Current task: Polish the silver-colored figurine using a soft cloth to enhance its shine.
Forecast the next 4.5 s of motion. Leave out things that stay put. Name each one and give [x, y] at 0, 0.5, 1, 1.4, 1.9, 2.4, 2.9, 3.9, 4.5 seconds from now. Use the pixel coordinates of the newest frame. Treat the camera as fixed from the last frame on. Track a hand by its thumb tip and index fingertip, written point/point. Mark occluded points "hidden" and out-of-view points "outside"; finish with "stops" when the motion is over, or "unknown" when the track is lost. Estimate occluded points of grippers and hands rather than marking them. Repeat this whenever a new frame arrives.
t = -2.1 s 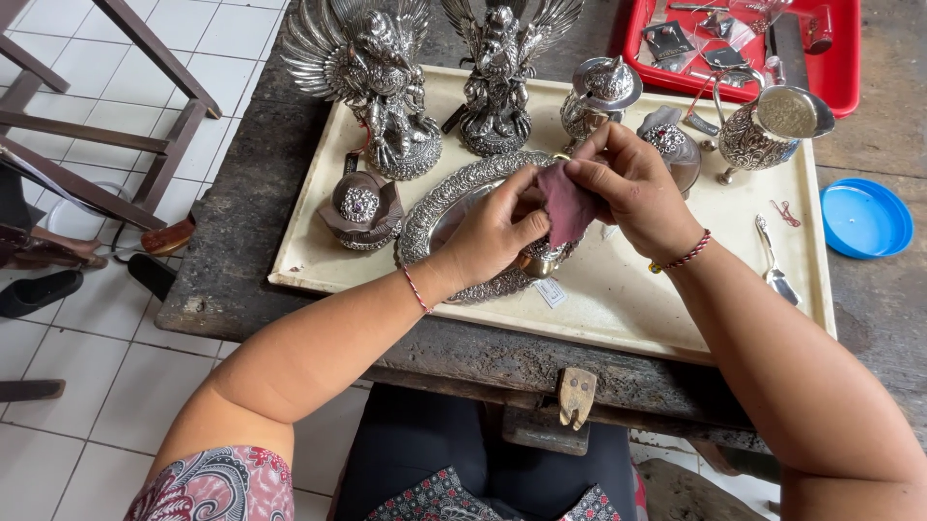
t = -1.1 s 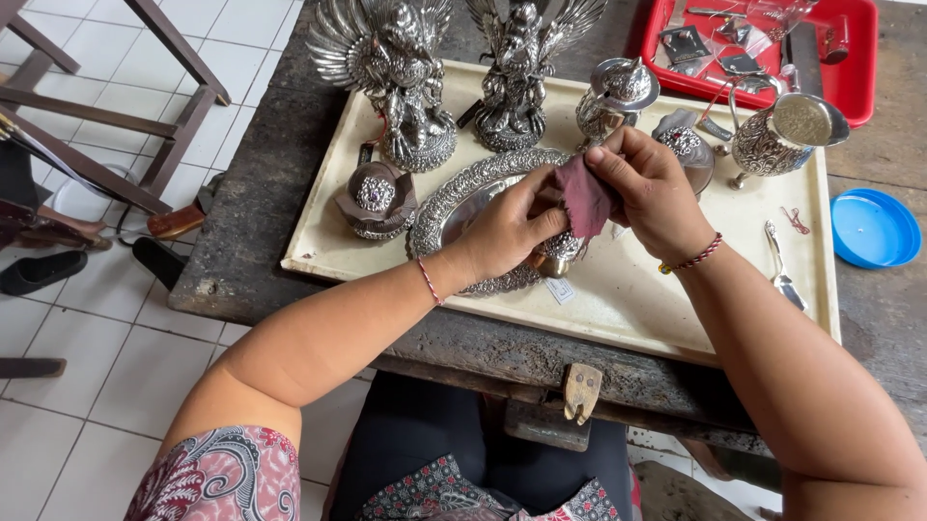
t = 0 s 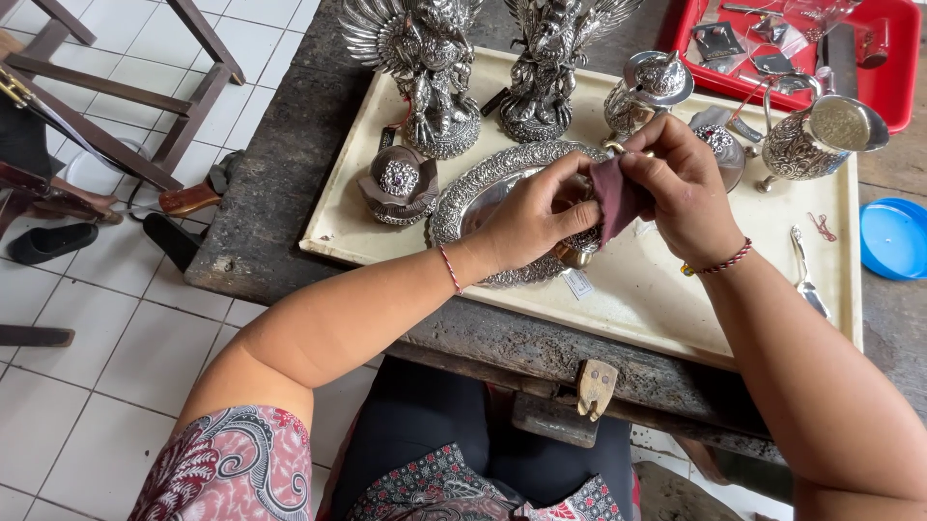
maroon polishing cloth: [616, 195] [615, 189] [613, 190] [608, 190] [605, 192] [603, 197] [607, 204] [604, 195] [600, 183]

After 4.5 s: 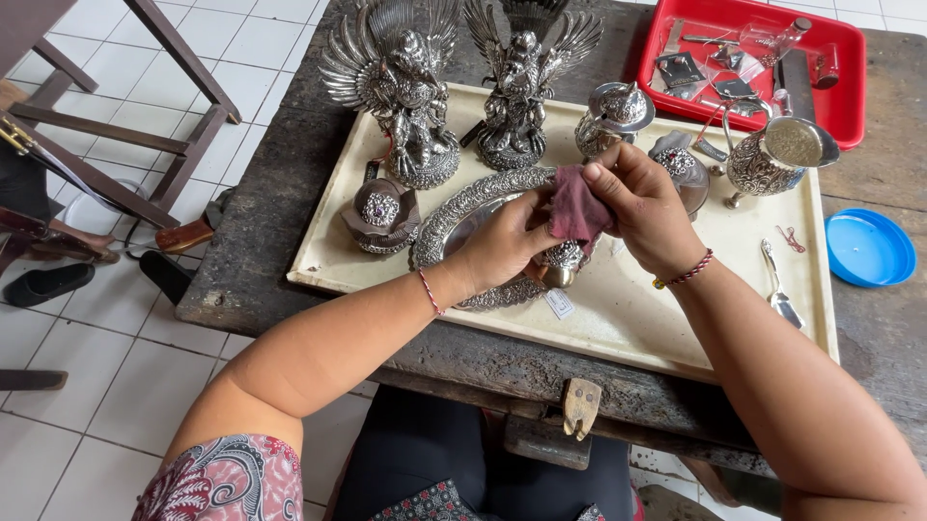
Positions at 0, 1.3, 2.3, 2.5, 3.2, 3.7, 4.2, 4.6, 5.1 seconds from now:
small silver and gold animal figurine: [566, 246] [559, 233] [552, 193] [548, 188] [547, 182] stops
maroon polishing cloth: [577, 207] [586, 190] [563, 229] [559, 220] [562, 219] [563, 208] stops
left hand: [577, 225]/[575, 208] [562, 190]/[575, 185] [549, 180]/[560, 161] [546, 179]/[556, 156] [542, 182]/[556, 153] [532, 177]/[549, 155] [530, 175]/[543, 151] [540, 180]/[559, 160] [529, 175]/[545, 154]
right hand: [589, 167]/[589, 179] [609, 149]/[599, 157] [556, 208]/[590, 187] [554, 200]/[590, 184] [559, 193]/[557, 192] [566, 187]/[562, 194] [563, 194]/[563, 188] [561, 188]/[566, 196] [556, 190]/[561, 193]

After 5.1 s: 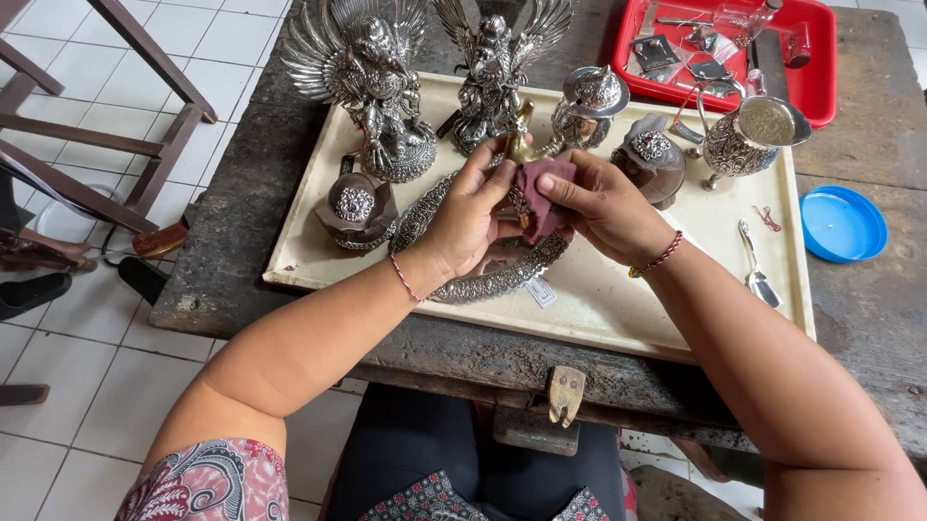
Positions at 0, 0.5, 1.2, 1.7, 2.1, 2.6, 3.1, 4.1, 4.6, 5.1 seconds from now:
small silver and gold animal figurine: [523, 172] [525, 170] [529, 173] [529, 172] [529, 172] [527, 168] [529, 170] [535, 189] [526, 195] [532, 184]
maroon polishing cloth: [546, 198] [545, 197] [543, 210] [544, 206] [547, 205] [547, 202] [548, 199] [554, 217] [553, 221] [545, 227]
left hand: [508, 166]/[523, 144] [510, 167]/[523, 144] [512, 169]/[527, 145] [511, 165]/[526, 144] [512, 163]/[526, 142] [509, 156]/[523, 134] [514, 160]/[529, 139] [515, 172]/[533, 154] [507, 176]/[534, 168] [521, 187]/[536, 163]
right hand: [536, 181]/[542, 183] [535, 187]/[541, 181] [523, 194]/[533, 183] [525, 194]/[534, 182] [526, 197]/[532, 185] [531, 187]/[538, 178] [532, 188]/[537, 174] [544, 215]/[549, 193] [545, 213]/[550, 194] [531, 200]/[538, 222]

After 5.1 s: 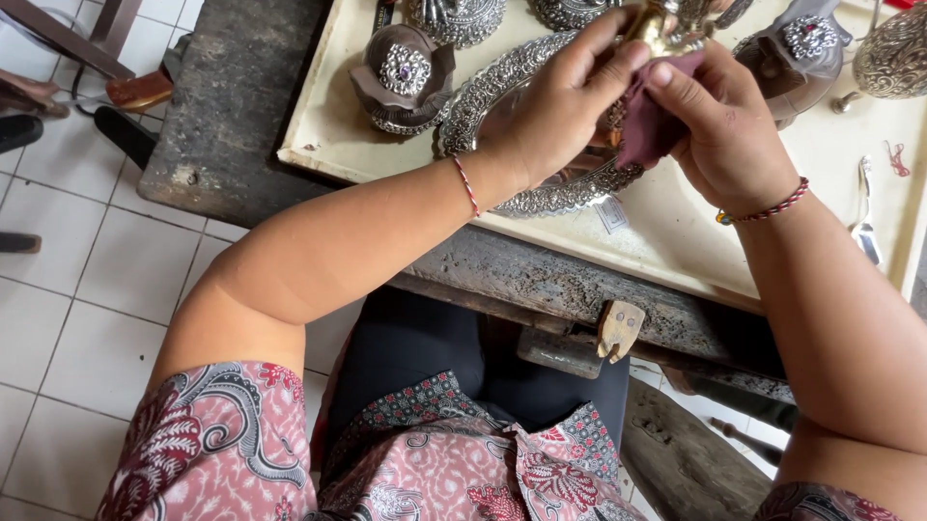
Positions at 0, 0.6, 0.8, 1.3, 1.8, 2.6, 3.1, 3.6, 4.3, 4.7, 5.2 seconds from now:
small silver and gold animal figurine: [655, 48] [648, 51] [647, 64] [663, 47] [670, 42] [653, 40] [649, 48] [651, 33] [648, 36] [645, 29] [645, 30]
maroon polishing cloth: [655, 114] [664, 103] [661, 113] [661, 106] [660, 107] [671, 84] [668, 97] [667, 91] [670, 83] [664, 80] [670, 72]
left hand: [642, 49]/[666, 15] [633, 33]/[665, 9] [632, 40]/[666, 19] [645, 30]/[679, 8] [651, 33]/[684, 0] [632, 29]/outside [641, 23]/outside [658, 44]/[679, 7] [647, 27]/[669, 10] [648, 15]/[648, 27] [648, 13]/[643, 24]
right hand: [650, 72]/[644, 107] [657, 79]/[663, 75] [651, 94]/[663, 74] [669, 71]/[668, 70] [654, 66]/[648, 113] [660, 74]/[690, 16] [644, 92]/[654, 34] [655, 61]/[677, 67] [621, 93]/[664, 49] [644, 65]/[662, 60] [618, 92]/[672, 34]

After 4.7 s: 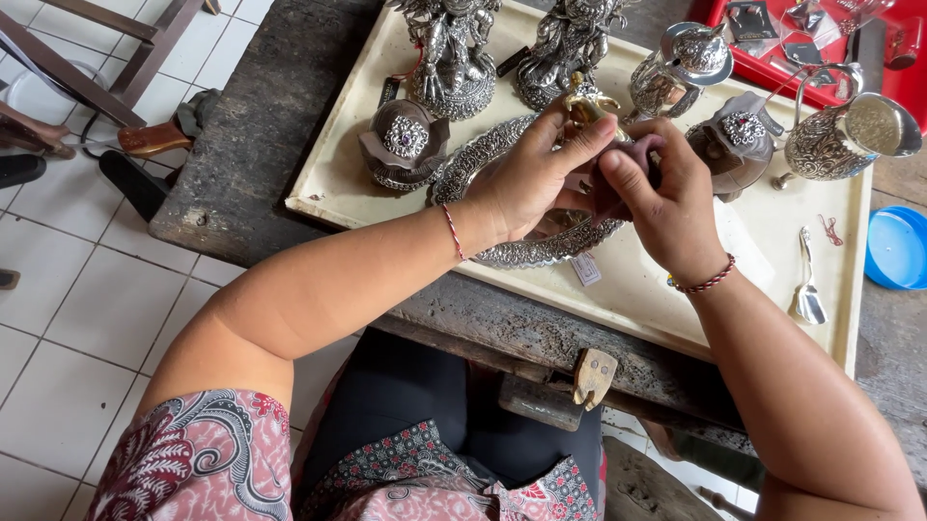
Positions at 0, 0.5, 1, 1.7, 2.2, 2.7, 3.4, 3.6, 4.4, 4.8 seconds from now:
small silver and gold animal figurine: [608, 130] [608, 131] [616, 131] [620, 135] [612, 152] [618, 135] [612, 132] [613, 140] [625, 128] [621, 134]
maroon polishing cloth: [626, 169] [630, 164] [640, 161] [641, 166] [650, 170] [647, 160] [640, 161] [643, 157] [658, 144] [656, 142]
left hand: [608, 124]/[611, 129] [608, 123]/[607, 127] [613, 112]/[609, 123] [614, 116]/[610, 126] [608, 115]/[614, 129] [604, 106]/[611, 121] [606, 113]/[613, 126] [614, 117]/[621, 126] [594, 106]/[603, 113] [612, 132]/[618, 126]
right hand: [609, 157]/[624, 153] [588, 176]/[631, 134] [592, 162]/[619, 137] [614, 169]/[632, 131] [637, 150]/[630, 151] [618, 162]/[631, 151] [620, 149]/[636, 140] [633, 139]/[638, 149] [642, 132]/[652, 127] [633, 139]/[650, 119]

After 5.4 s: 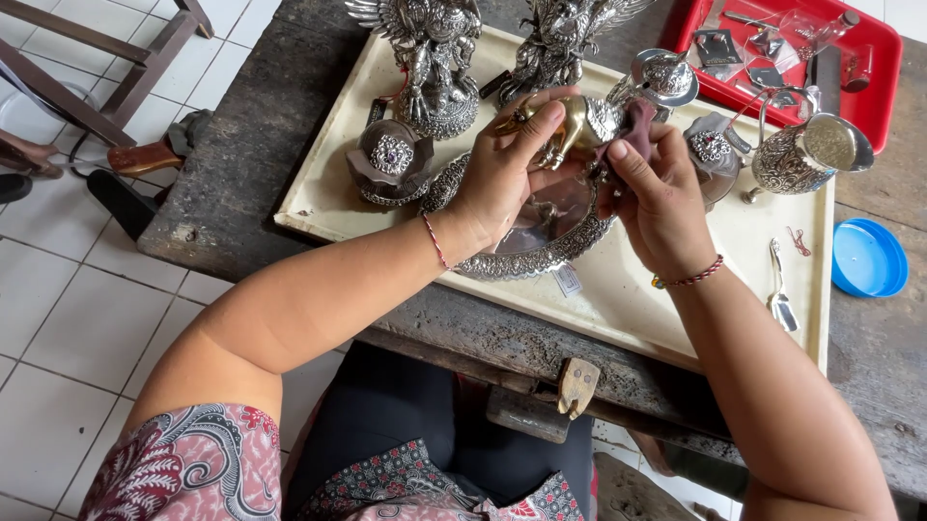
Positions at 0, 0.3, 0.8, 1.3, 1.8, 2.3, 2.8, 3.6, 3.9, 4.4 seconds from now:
small silver and gold animal figurine: [595, 123] [608, 112] [631, 116] [602, 128] [597, 150] [595, 154] [603, 160] [607, 181] [641, 183] [614, 186]
maroon polishing cloth: [634, 135] [654, 125] [666, 140] [667, 126] [678, 140] [620, 171] [647, 158] [643, 168] [687, 156] [666, 156]
left hand: [558, 114]/[571, 95] [568, 128]/[577, 90] [603, 169]/[609, 100] [579, 148]/[576, 131] [593, 149]/[589, 113] [590, 148]/[604, 130] [596, 178]/[608, 136] [612, 198]/[625, 152] [620, 184]/[644, 172] [611, 204]/[618, 151]
right hand: [617, 148]/[632, 146] [633, 140]/[623, 175] [637, 141]/[639, 163] [651, 130]/[645, 147] [662, 137]/[675, 130] [602, 159]/[629, 104] [632, 142]/[630, 121] [631, 149]/[641, 145] [685, 137]/[682, 132] [645, 146]/[637, 157]

